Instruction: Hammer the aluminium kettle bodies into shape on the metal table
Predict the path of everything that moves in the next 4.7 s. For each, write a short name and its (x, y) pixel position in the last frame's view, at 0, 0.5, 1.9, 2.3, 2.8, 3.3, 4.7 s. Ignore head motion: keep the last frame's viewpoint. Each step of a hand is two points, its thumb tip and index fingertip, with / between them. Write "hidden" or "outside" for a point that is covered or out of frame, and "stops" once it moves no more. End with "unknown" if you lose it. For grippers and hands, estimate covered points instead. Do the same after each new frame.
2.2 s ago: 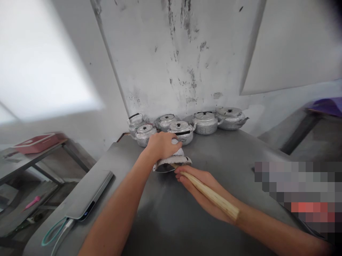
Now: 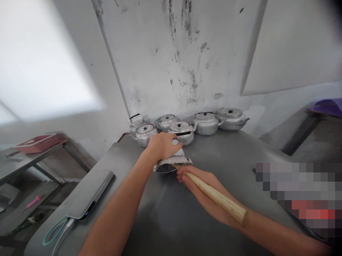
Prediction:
right hand: (183, 177)/(177, 179) (182, 177)/(177, 181) (183, 177)/(180, 182) (181, 177)/(177, 182) (181, 177)/(173, 172) (181, 176)/(173, 171) (182, 174)/(182, 181)

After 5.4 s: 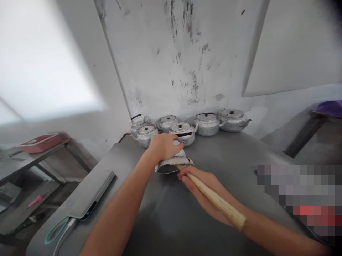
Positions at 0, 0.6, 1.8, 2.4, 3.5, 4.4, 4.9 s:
wooden-handled hammer: (207, 193) (205, 195) (206, 193) (207, 193) (206, 191) (193, 211) (193, 211)
aluminium kettle body with grey cloth: (173, 160) (173, 160) (173, 160) (173, 160) (173, 160) (172, 159) (165, 159)
left hand: (183, 144)/(179, 142) (183, 144)/(179, 142) (183, 144)/(179, 142) (183, 144)/(179, 142) (183, 144)/(179, 142) (181, 142)/(176, 140) (175, 142)/(171, 141)
right hand: (183, 175)/(182, 182) (183, 178)/(177, 181) (183, 176)/(180, 181) (183, 177)/(180, 183) (182, 177)/(178, 181) (180, 206)/(179, 207) (192, 208)/(174, 207)

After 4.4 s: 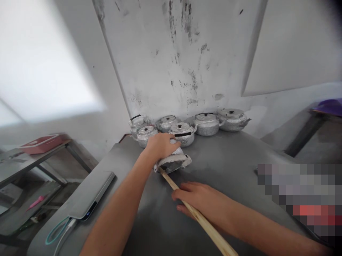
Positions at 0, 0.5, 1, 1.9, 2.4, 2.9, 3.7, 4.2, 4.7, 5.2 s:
wooden-handled hammer: (192, 210) (192, 210) (188, 186) (199, 191) (199, 191) (199, 191) (191, 181) (189, 180) (190, 182) (188, 179)
aluminium kettle body with grey cloth: (171, 159) (165, 159) (164, 162) (164, 162) (164, 163) (164, 163) (159, 163) (157, 160) stops
left hand: (180, 142)/(175, 141) (174, 143)/(170, 141) (179, 146)/(171, 146) (180, 146)/(170, 147) (179, 147)/(170, 147) (185, 149)/(169, 149) (178, 151)/(165, 149) (176, 151)/(166, 146) stops
right hand: (179, 206)/(178, 207) (191, 208)/(173, 207) (199, 200)/(182, 199) unknown

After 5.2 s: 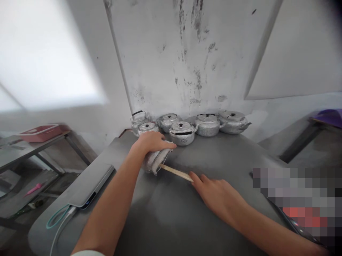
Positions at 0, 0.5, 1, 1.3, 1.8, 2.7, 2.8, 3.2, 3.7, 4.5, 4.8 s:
left hand: (177, 147)/(165, 142) (177, 149)/(166, 145) (176, 149)/(168, 143) (176, 149)/(167, 142) (175, 147)/(166, 142) (174, 143)/(164, 142) (174, 143)/(164, 143) (171, 145)/(163, 140) stops
right hand: (203, 186)/(190, 177) (196, 186)/(192, 180) (208, 198)/(181, 178) (208, 198)/(181, 177) (207, 194)/(184, 174) (202, 189)/(184, 172) stops

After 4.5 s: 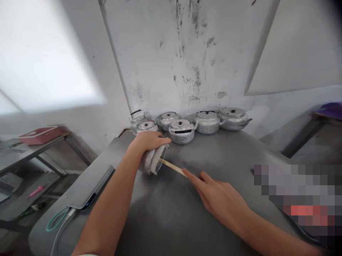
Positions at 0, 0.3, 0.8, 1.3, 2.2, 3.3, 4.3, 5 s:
right hand: (205, 189)/(184, 172) (206, 189)/(184, 171) (205, 190)/(184, 173) (206, 189)/(185, 171) (196, 185)/(193, 180) (195, 182)/(205, 189) stops

